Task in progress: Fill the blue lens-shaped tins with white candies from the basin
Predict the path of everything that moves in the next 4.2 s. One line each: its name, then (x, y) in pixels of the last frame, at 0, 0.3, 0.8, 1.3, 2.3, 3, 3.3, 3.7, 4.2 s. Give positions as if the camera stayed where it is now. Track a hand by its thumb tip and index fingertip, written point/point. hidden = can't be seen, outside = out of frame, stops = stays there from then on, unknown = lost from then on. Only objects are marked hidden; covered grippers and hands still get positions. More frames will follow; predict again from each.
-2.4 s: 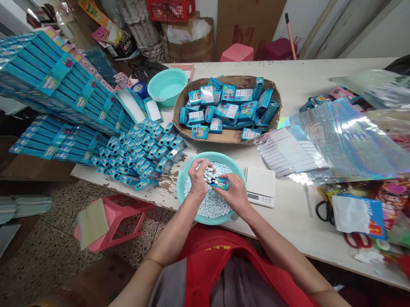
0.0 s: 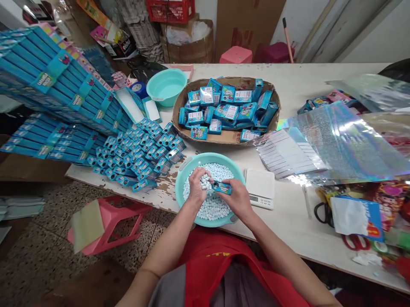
blue candy tin: (222, 188) (217, 189) (217, 188) (218, 184) (263, 183) (269, 179) stops
blue candy tin: (199, 133) (199, 133) (199, 133) (199, 133) (201, 129) (219, 152) (220, 181) (243, 212) (245, 199)
left hand: (205, 169)/(205, 174) (204, 163)/(203, 171) (206, 161)/(206, 171) (203, 156)/(201, 165) (199, 140)/(201, 136) (215, 151)/(210, 145) (219, 175)/(217, 176) (206, 180)/(199, 176) (216, 173)/(214, 176)
right hand: (219, 190)/(222, 184) (213, 191)/(216, 184) (212, 189)/(215, 183) (213, 186)/(217, 180) (260, 183)/(268, 178) (242, 175)/(250, 164) (236, 190)/(230, 177) (239, 218)/(241, 204) (239, 203)/(244, 196)

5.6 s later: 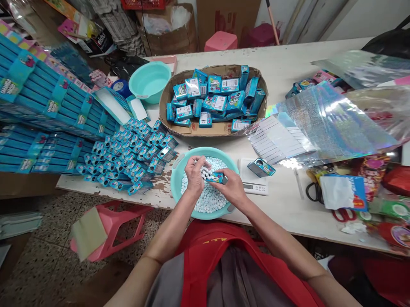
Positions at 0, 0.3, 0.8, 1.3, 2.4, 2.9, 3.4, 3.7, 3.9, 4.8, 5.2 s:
blue candy tin: (261, 168) (261, 168) (261, 168) (261, 168) (261, 168) (261, 168) (261, 168) (261, 168) (261, 168) (248, 150) (157, 182)
blue candy tin: (215, 177) (216, 177) (215, 178) (223, 175) (213, 183) (216, 180) (216, 182) (218, 179) (220, 180) (266, 186) (250, 174)
left hand: (205, 157)/(202, 161) (204, 155)/(202, 159) (203, 155)/(203, 159) (217, 171)/(216, 170) (194, 160)/(197, 166) (196, 157)/(199, 167) (202, 156)/(202, 166) (205, 166)/(206, 166) (215, 176)/(215, 171) (247, 156)/(245, 148) (158, 184)/(150, 182)
right hand: (211, 182)/(214, 174) (211, 181)/(214, 173) (212, 181)/(216, 173) (221, 179)/(225, 171) (208, 183)/(211, 176) (211, 184)/(213, 175) (210, 185)/(213, 177) (217, 183)/(219, 175) (214, 185)/(217, 176) (266, 191)/(272, 182) (249, 179)/(256, 170)

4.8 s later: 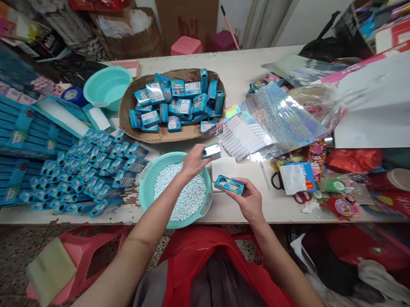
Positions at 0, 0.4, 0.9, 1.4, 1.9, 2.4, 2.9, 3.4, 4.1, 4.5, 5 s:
blue candy tin: (211, 152) (124, 198) (121, 193) stops
blue candy tin: (229, 185) (215, 176) (199, 181) (184, 189) (181, 188) (206, 171) (227, 166) stops
blue candy tin: (181, 107) (181, 107) (181, 107) (181, 107) (181, 107) (181, 107) (180, 106) (187, 212) (197, 189) (182, 193) (180, 189)
left hand: (211, 157)/(209, 150) (125, 200)/(116, 199) (176, 191)/(172, 188) (154, 176)/(159, 180) (155, 166)/(160, 174) (166, 144)/(167, 144) (191, 112)/(180, 101) (182, 202)/(186, 187) (182, 181)/(179, 187) (163, 177)/(163, 179) (161, 170)/(162, 174)
right hand: (227, 190)/(233, 181) (212, 181)/(219, 171) (193, 187)/(200, 176) (177, 194)/(181, 185) (174, 194)/(179, 185) (203, 176)/(208, 167) (225, 165)/(233, 161) (183, 212)/(181, 193) (192, 194)/(199, 186) (178, 198)/(180, 190) (175, 196)/(177, 187)

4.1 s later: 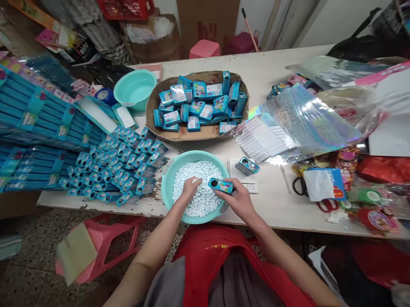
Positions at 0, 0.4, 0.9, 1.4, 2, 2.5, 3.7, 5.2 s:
blue candy tin: (220, 186) (204, 189) (202, 185) (202, 188) (204, 185) (219, 185) (207, 184) (216, 188)
left hand: (203, 178)/(199, 183) (190, 171)/(189, 173) (188, 164)/(188, 169) (187, 163)/(189, 170) (189, 164)/(192, 169) (204, 174)/(200, 171) (187, 162)/(188, 169) (185, 160)/(188, 168)
right hand: (217, 190)/(222, 183) (201, 193)/(202, 185) (198, 191)/(200, 182) (198, 192)/(199, 183) (199, 189)/(200, 181) (214, 192)/(218, 181) (201, 189)/(203, 180) (214, 194)/(218, 182)

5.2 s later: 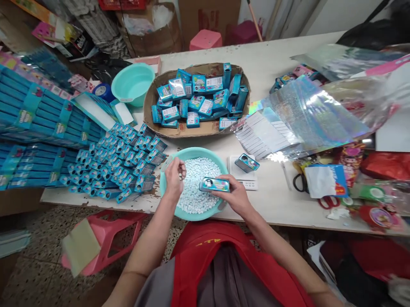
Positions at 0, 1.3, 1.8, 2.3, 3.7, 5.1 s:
blue candy tin: (247, 163) (249, 160) (225, 167) (224, 167) (251, 162) hidden
blue candy tin: (215, 185) (250, 199) stops
left hand: (183, 157)/(186, 165) (242, 156)/(239, 158) (207, 154)/(214, 159) (206, 155)/(214, 159) (228, 162)/(229, 157) (192, 173)/(190, 170)
right hand: (212, 191)/(216, 180) (249, 164)/(253, 159) (228, 168)/(228, 161) (229, 169)/(227, 162) (276, 195)/(279, 192) (278, 179)/(275, 175)

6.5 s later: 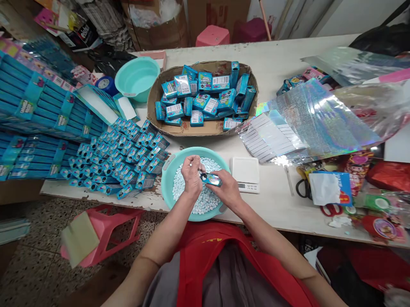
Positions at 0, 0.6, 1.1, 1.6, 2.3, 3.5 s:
blue candy tin: (211, 179) (211, 177) (253, 168) stops
blue candy tin: (233, 124) (233, 124) (233, 124) (221, 143) (203, 173) (231, 202)
left hand: (199, 154)/(198, 159) (194, 149)/(194, 153) (225, 116)/(221, 113) unknown
right hand: (207, 182)/(209, 174) (209, 180)/(212, 172) (251, 167)/(257, 164) (284, 186)/(290, 180) (220, 192)/(235, 171) (245, 186)/(230, 183)

